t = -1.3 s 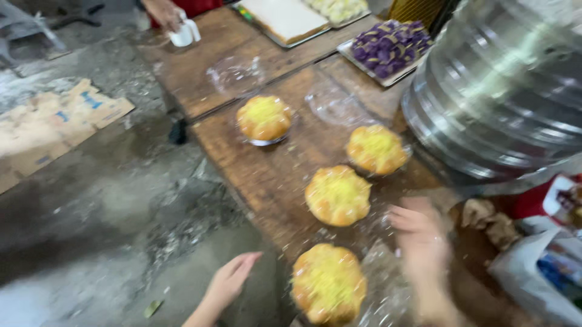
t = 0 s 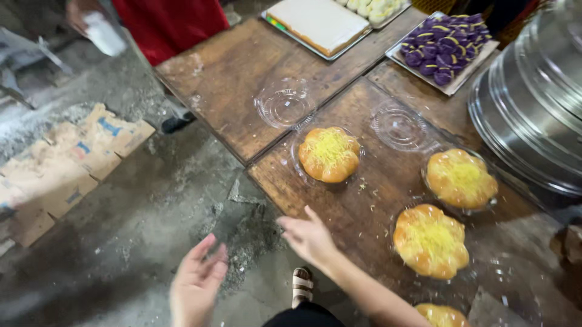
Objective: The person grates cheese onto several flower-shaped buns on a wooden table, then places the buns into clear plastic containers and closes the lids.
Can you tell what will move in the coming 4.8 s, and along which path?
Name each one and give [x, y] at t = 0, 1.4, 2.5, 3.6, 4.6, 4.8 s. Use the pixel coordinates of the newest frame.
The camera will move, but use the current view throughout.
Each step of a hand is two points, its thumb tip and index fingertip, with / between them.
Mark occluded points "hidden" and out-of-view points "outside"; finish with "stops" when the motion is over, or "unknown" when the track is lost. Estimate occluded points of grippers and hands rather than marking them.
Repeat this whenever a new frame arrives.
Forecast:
cheese-topped bun in clear clamshell container: [328, 154] [328, 154] [312, 142] [311, 140] [315, 141] [316, 143]
left hand: [217, 265]/[217, 248] [265, 127]/[266, 122] [279, 162]/[277, 162] stops
right hand: [286, 245]/[280, 236] [354, 160]/[355, 160] [327, 146]/[331, 139] [314, 159]/[316, 152] [321, 157]/[323, 150] [321, 163]/[323, 161]

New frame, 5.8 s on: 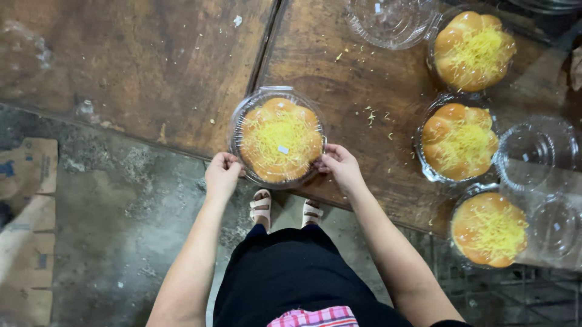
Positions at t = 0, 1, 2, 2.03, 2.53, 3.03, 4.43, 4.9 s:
cheese-topped bun in clear clamshell container: [280, 140] [301, 144] stops
cheese-topped bun in clear clamshell container: [488, 228] [488, 228] [496, 238] [475, 232] [484, 232] [489, 239] [268, 134] [268, 134]
cheese-topped bun in clear clamshell container: [458, 141] [458, 141] [458, 141] [458, 141] [458, 141] [458, 141] [446, 151] [459, 148]
left hand: [237, 165]/[236, 162] [367, 204]/[375, 175] [440, 229]/[438, 222] [439, 229]/[438, 225] [461, 205]/[463, 192] [469, 223]/[465, 219] [293, 164]/[282, 143] [439, 145]/[432, 128]
right hand: [325, 156]/[324, 147] [368, 196]/[345, 185] [542, 307]/[548, 301] [534, 308]/[538, 301] [480, 282]/[476, 277] [484, 283]/[486, 281] [556, 193]/[567, 192] outside

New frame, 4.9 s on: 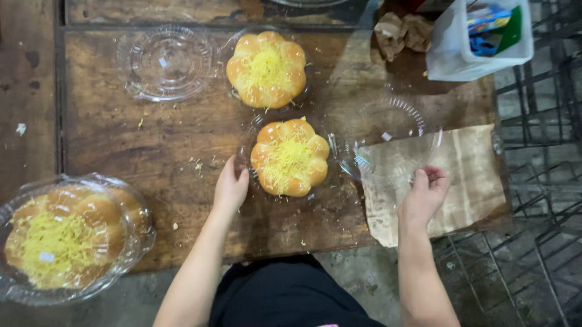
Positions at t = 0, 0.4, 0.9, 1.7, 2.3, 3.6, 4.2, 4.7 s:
cheese-topped bun in clear clamshell container: [289, 157] [301, 178] [301, 172] [222, 184] [23, 252] [21, 235] stops
cheese-topped bun in clear clamshell container: [266, 70] [266, 70] [266, 70] [266, 70] [266, 70] [267, 113] [260, 110] [254, 104]
left hand: [247, 171]/[238, 156] [262, 220]/[263, 217] [255, 182]/[252, 175] [151, 242]/[147, 234] outside [168, 67]/[147, 66] [189, 89]/[182, 86] [208, 106]/[198, 104]
right hand: [419, 172]/[428, 169] [323, 233]/[319, 225] [334, 210]/[336, 204] [284, 212]/[281, 196] [88, 252]/[84, 247] [267, 165]/[272, 158] [301, 144]/[302, 146] [268, 113]/[272, 113]

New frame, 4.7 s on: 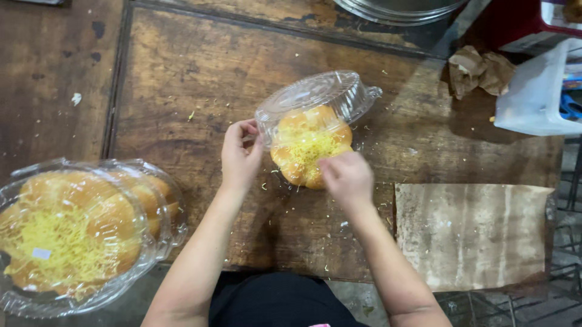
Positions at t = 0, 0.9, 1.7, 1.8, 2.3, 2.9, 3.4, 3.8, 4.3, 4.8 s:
left hand: [263, 136]/[253, 132] [267, 153]/[257, 147] [270, 182]/[270, 174] [268, 181]/[270, 174] [282, 184]/[284, 177] [283, 181]/[281, 174] [270, 154]/[261, 148] [279, 162]/[269, 155] stops
right hand: [324, 158]/[327, 158] [342, 160]/[342, 159] [370, 139]/[362, 138] [370, 139]/[361, 138] [372, 134]/[360, 135] [369, 135]/[359, 135] [348, 149]/[345, 141] [309, 157]/[312, 151] [293, 178]/[289, 172] [289, 176]/[290, 173]

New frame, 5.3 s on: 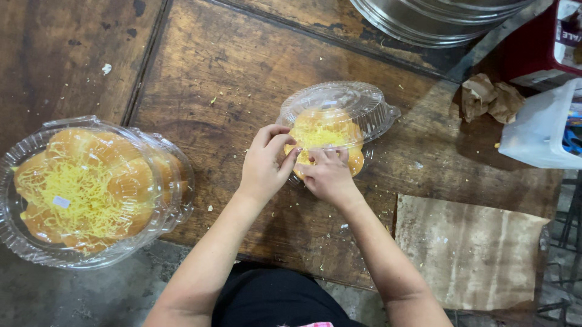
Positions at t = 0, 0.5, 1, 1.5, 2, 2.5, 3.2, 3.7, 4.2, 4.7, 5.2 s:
left hand: [297, 150]/[291, 141] [295, 156]/[290, 146] [295, 157]/[289, 147] [295, 152]/[288, 143] [294, 149]/[286, 141] [295, 149]/[288, 141] [303, 174]/[299, 166] [294, 180]/[294, 182] [296, 182]/[297, 184] [287, 181]/[288, 184] [286, 184]/[277, 163]
right hand: [306, 176]/[296, 169] [362, 162]/[362, 157] [318, 189]/[308, 182] [320, 178]/[319, 172] [316, 176]/[309, 163] [313, 176]/[303, 164] [402, 139]/[389, 139] [399, 131]/[387, 131] [402, 121]/[410, 88] [384, 146]/[379, 139] [372, 146]/[367, 144]

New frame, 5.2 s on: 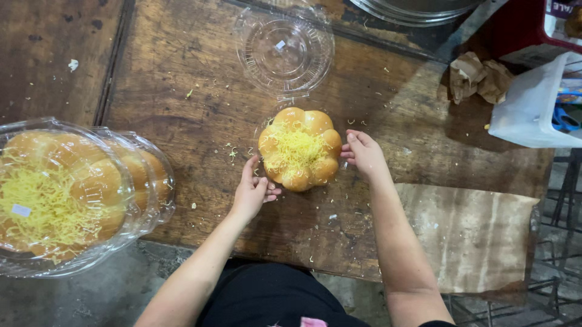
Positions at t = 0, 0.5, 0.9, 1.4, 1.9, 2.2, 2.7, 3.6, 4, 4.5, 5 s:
cheese-topped bun in clear clamshell container: [299, 148] [300, 148] [295, 144] [292, 149] [288, 156] [297, 160] [293, 167] [289, 171] [290, 173] [274, 177] outside
left hand: [264, 179]/[255, 157] [266, 179]/[257, 157] [264, 178]/[256, 156] [254, 178]/[247, 156] [242, 179]/[242, 166] [229, 161]/[238, 156] [246, 165]/[241, 165] [239, 182]/[233, 168] [244, 184]/[243, 180] [214, 204]/[213, 204] outside
right hand: [352, 136]/[348, 134] [329, 108]/[330, 106] [315, 91]/[318, 87] [338, 88]/[345, 92] [344, 91]/[348, 85] [356, 173]/[356, 168] [334, 198]/[332, 198] [323, 205]/[333, 200] [322, 204]/[327, 200] [330, 199]/[329, 190] [59, 199]/[44, 192]

